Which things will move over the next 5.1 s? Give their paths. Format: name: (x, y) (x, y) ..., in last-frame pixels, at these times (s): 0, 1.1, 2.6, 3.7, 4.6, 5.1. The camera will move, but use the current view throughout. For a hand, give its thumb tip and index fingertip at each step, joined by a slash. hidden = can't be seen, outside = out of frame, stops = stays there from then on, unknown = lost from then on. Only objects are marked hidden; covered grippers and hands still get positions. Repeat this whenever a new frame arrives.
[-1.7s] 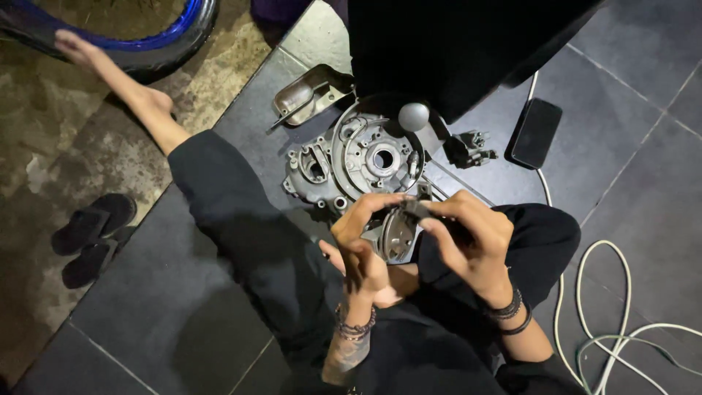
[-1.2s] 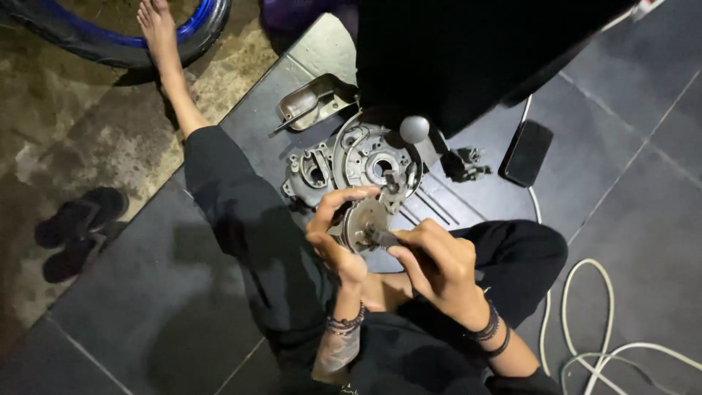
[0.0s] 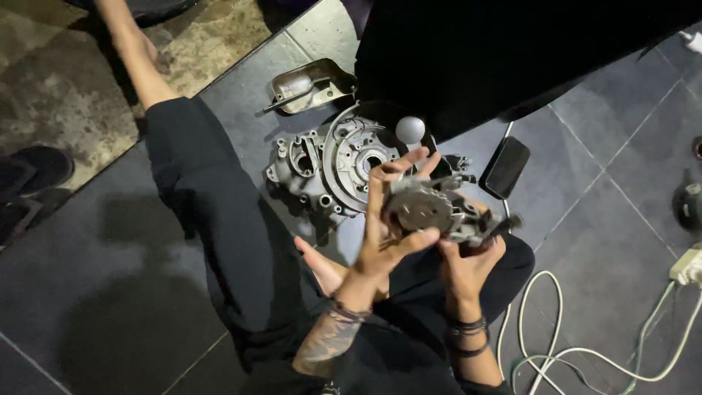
small grey metal crankshaft housing: (433, 212) (407, 223) (429, 224) (399, 221) (411, 225) (401, 215)
dark cleaning brush: (496, 230) (500, 245) (444, 229) (427, 237) (435, 238) (433, 242)
left hand: (440, 233)/(405, 172) (400, 218)/(409, 177) (459, 253)/(428, 180) (431, 244)/(415, 181) (447, 256)/(424, 183) (440, 240)/(413, 174)
right hand: (428, 229)/(467, 214) (502, 261)/(503, 246) (450, 244)/(458, 226) (426, 253)/(436, 238) (433, 241)/(437, 228) (419, 243)/(417, 235)

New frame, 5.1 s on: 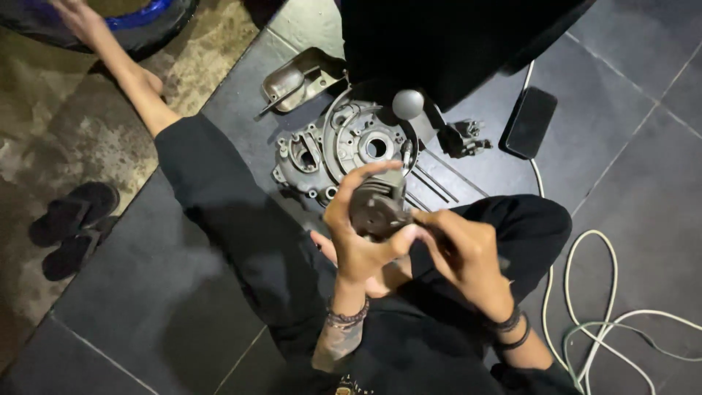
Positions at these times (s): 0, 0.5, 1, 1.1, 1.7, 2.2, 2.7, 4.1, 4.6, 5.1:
small grey metal crankshaft housing: (378, 208) (358, 202) (396, 201) (392, 207) (388, 200) (382, 201) (381, 199) (370, 207) (381, 206) (374, 203)
dark cleaning brush: (430, 227) (402, 214) (421, 223) (420, 227) (421, 224) (431, 225) (429, 231) (416, 242) (426, 226) (411, 246)
left hand: (421, 229)/(387, 164) (331, 187)/(356, 158) (401, 192)/(407, 166) (401, 195)/(407, 171) (381, 184)/(393, 160) (355, 187)/(376, 153) (343, 178)/(382, 154) (337, 180)/(363, 161) (347, 182)/(375, 163) (334, 184)/(354, 163)
right hand: (416, 230)/(413, 222) (442, 241)/(419, 219) (430, 235)/(419, 231) (433, 249)/(429, 249) (443, 241)/(419, 226) (432, 233)/(430, 227) (429, 239)/(432, 231) (415, 247)/(416, 242) (425, 237)/(429, 225) (414, 254)/(415, 246)

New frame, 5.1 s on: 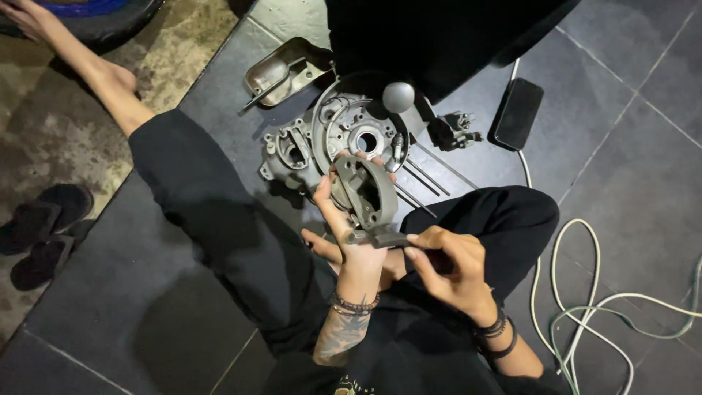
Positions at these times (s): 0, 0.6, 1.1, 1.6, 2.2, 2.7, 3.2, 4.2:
small grey metal crankshaft housing: (364, 197) (366, 203) (352, 183) (333, 189) (229, 295) (224, 306) (266, 297) (382, 233)
dark cleaning brush: (404, 240) (396, 250) (413, 187) (392, 180) (253, 246) (274, 311) (289, 275) (448, 236)
left hand: (323, 179)/(343, 156) (332, 180)/(346, 160) (308, 140)/(331, 114) (287, 176)/(303, 148) (169, 304)/(177, 268) (159, 320)/(160, 280) (207, 303)/(208, 261) (332, 227)/(366, 188)
right hand: (408, 248)/(408, 241) (401, 259)/(405, 252) (417, 192)/(409, 186) (393, 188)/(387, 179) (256, 245)/(256, 239) (272, 320)/(279, 302) (292, 283)/(293, 263) (451, 241)/(447, 227)

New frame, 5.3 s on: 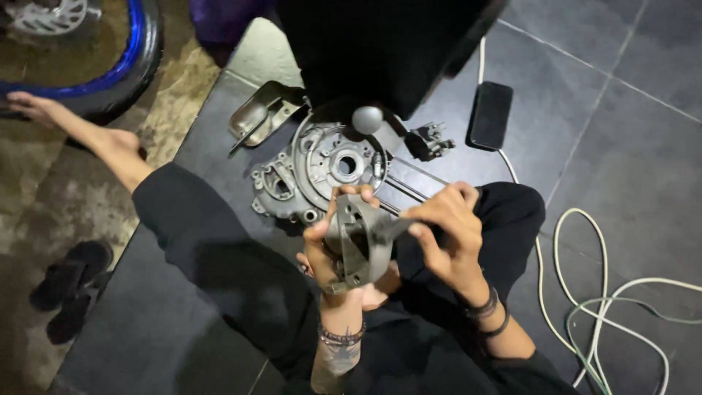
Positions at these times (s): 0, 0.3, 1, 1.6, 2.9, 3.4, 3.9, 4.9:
small grey metal crankshaft housing: (359, 242) (353, 243) (321, 231) (347, 232) (346, 243) (355, 237) (339, 229) (347, 235)
dark cleaning brush: (404, 224) (390, 208) (362, 245) (397, 218) (392, 212) (392, 218) (383, 243) (390, 214)
left hand: (321, 228)/(349, 194) (317, 222)/(343, 191) (284, 220)/(305, 189) (311, 214)/(334, 183) (308, 225)/(332, 193) (315, 218)/(343, 189) (302, 217)/(322, 186) (309, 218)/(330, 189)
right hand: (410, 227)/(401, 216) (393, 211)/(386, 200) (366, 247)/(361, 237) (402, 216)/(399, 209) (398, 217)/(390, 205) (399, 219)/(393, 208) (388, 246)/(383, 235) (395, 216)/(390, 207)

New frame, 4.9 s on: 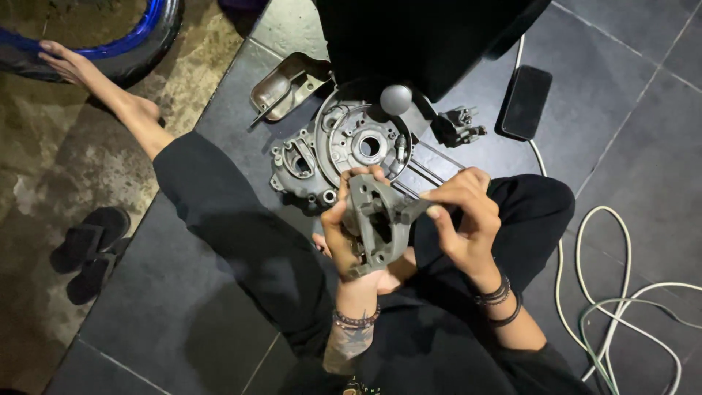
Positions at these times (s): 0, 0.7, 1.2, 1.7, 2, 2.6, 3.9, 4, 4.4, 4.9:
small grey metal crankshaft housing: (375, 223) (332, 210) (342, 216) (351, 221) (356, 220) (340, 216) (358, 221) (355, 214) (348, 214) (356, 213)
dark cleaning brush: (422, 205) (401, 230) (389, 243) (411, 230) (412, 225) (515, 99) (404, 216) (407, 222) (399, 224) (406, 210)
left hand: (338, 203)/(360, 174) (293, 199)/(312, 173) (303, 200)/(322, 173) (315, 209)/(332, 175) (320, 209)/(338, 177) (303, 203)/(317, 174) (330, 202)/(342, 173) (317, 198)/(339, 168) (309, 194)/(330, 171) (318, 187)/(339, 163)
right hand: (428, 207)/(423, 198) (409, 237)/(403, 232) (396, 248)/(392, 243) (414, 236)/(408, 227) (421, 220)/(417, 212) (522, 108)/(531, 106) (413, 223)/(408, 220) (412, 231)/(409, 226) (403, 230)/(401, 225) (411, 217)/(407, 206)

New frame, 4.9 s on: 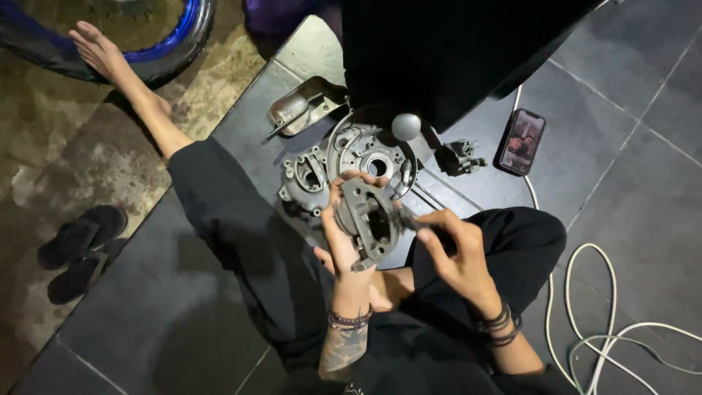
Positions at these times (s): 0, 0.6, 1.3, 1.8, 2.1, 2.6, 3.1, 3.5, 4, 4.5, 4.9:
small grey metal crankshaft housing: (367, 222) (374, 222) (390, 226) (392, 220) (397, 221) (403, 228) (401, 226) (398, 227) (394, 223) (390, 229) (388, 227)
dark cleaning brush: (415, 223) (441, 219) (415, 214) (406, 214) (411, 221) (421, 226) (430, 212) (416, 225) (413, 222) (420, 220) (410, 227)
left hand: (335, 193)/(355, 174) (340, 202)/(355, 182) (388, 217)/(387, 189) (391, 217)/(380, 196) (378, 210)/(378, 194) (387, 223)/(395, 200) (389, 221)/(397, 199) (382, 219)/(389, 201) (377, 215)/(386, 196) (372, 218)/(385, 197) (370, 217)/(385, 198)
right hand: (419, 229)/(415, 219) (411, 243)/(429, 224) (416, 216)/(417, 215) (409, 217)/(414, 225) (413, 223)/(420, 232) (421, 227)/(424, 235) (432, 212)/(434, 222) (415, 224)/(419, 235) (415, 223)/(418, 229) (416, 219)/(423, 230) (410, 228)/(415, 234)

